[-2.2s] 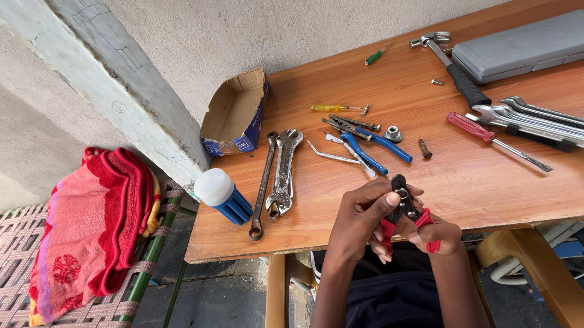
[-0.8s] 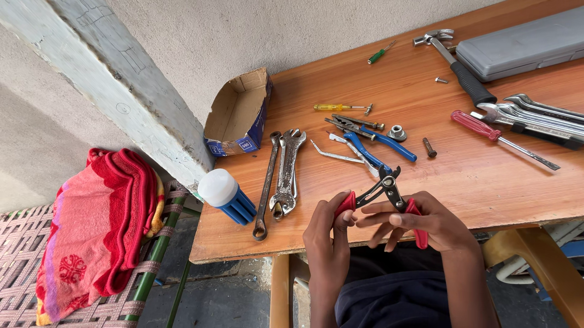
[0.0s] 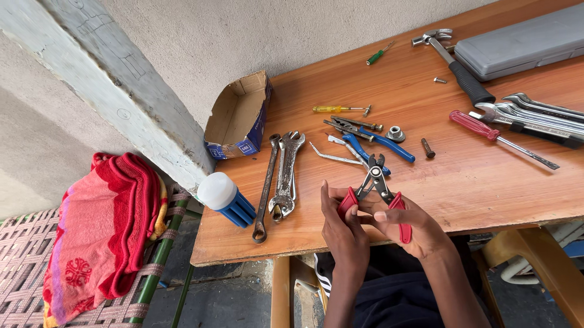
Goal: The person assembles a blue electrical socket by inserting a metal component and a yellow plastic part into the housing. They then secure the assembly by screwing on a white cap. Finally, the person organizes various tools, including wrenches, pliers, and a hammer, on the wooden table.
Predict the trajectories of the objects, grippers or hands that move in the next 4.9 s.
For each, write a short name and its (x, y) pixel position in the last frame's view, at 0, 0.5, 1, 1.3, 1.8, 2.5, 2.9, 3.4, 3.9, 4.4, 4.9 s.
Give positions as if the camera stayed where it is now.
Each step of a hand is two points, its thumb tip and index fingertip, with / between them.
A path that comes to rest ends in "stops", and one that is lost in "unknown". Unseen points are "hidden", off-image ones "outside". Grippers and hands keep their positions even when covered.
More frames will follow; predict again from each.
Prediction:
red-handled wire stripper pliers: (376, 190) (391, 201) (387, 197) (385, 202) (381, 202) (382, 201) (380, 199) (376, 199) (381, 194) (378, 188) (343, 186)
left hand: (352, 205)/(323, 183) (352, 210)/(312, 192) (387, 193)/(376, 177) (381, 186)/(381, 183) (373, 181)/(377, 181) (378, 182)/(381, 183) (371, 182)/(381, 179) (360, 177)/(376, 173) (358, 201)/(340, 189) (376, 218)/(340, 188) (333, 204)/(325, 183)
right hand: (380, 218)/(350, 193) (369, 206)/(366, 212) (367, 202)/(374, 217) (366, 206)/(364, 209) (364, 209)/(369, 211) (363, 204)/(360, 195) (362, 207)/(366, 214) (366, 202)/(361, 212) (372, 192)/(363, 200) (384, 178)/(368, 186) (357, 205)/(345, 179)

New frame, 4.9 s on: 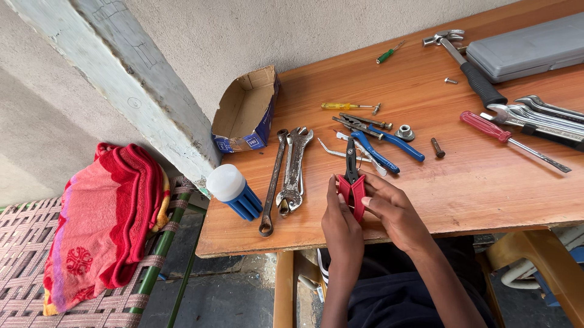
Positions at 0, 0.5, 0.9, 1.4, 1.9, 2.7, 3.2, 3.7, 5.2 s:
red-handled wire stripper pliers: (351, 180) (349, 185) (348, 186) (336, 189) (343, 185) (353, 177) (344, 175) (339, 178) (336, 181)
left hand: (341, 199)/(333, 177) (340, 199)/(344, 178) (336, 193)/(361, 201) (317, 192)/(346, 210) (331, 191)/(357, 212) (365, 198)/(360, 198) (353, 193)/(350, 196) (346, 194)/(346, 196) (340, 195)/(341, 194)
right hand: (365, 199)/(354, 174) (350, 212)/(352, 175) (348, 206)/(356, 173) (351, 207)/(357, 179) (364, 199)/(367, 174) (374, 186)/(382, 169) (379, 185)/(381, 167) (364, 197)/(360, 172) (358, 199)/(355, 176)

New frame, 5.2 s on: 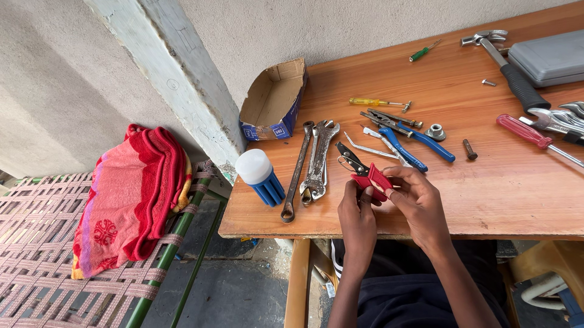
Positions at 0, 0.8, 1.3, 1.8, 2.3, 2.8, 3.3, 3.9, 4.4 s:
red-handled wire stripper pliers: (366, 173) (381, 147) (508, 131) (489, 109) (487, 111) (469, 105) (472, 105) (469, 101) (469, 101)
left hand: (370, 187)/(371, 187) (367, 187)/(368, 177) (369, 191)/(373, 192) (384, 203)/(382, 216) (384, 203)/(385, 215) (386, 204)/(386, 218) (385, 204)/(387, 218) (388, 201)/(389, 216) (411, 203)/(391, 205)
right hand: (388, 193)/(387, 169) (404, 166)/(399, 154) (548, 112)/(543, 112) (537, 77)/(538, 87) (493, 130)/(514, 125) (496, 136)/(465, 116) (515, 133)/(488, 111) (493, 136)/(478, 122) (490, 139)/(480, 132)

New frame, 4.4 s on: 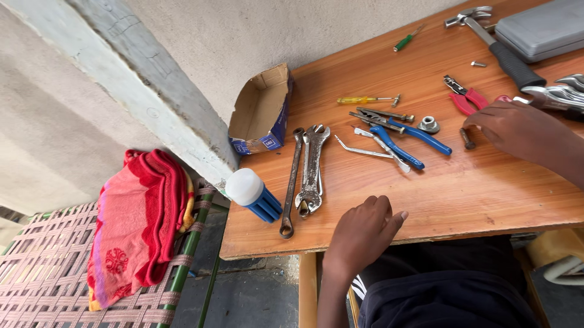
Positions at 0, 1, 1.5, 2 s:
left hand: (403, 210)/(384, 213) (336, 129)/(330, 123) (335, 121)/(333, 122) (321, 112)/(319, 115)
right hand: (480, 130)/(469, 124) (454, 131)/(442, 117) (428, 123)/(433, 113) (397, 122)/(405, 120)

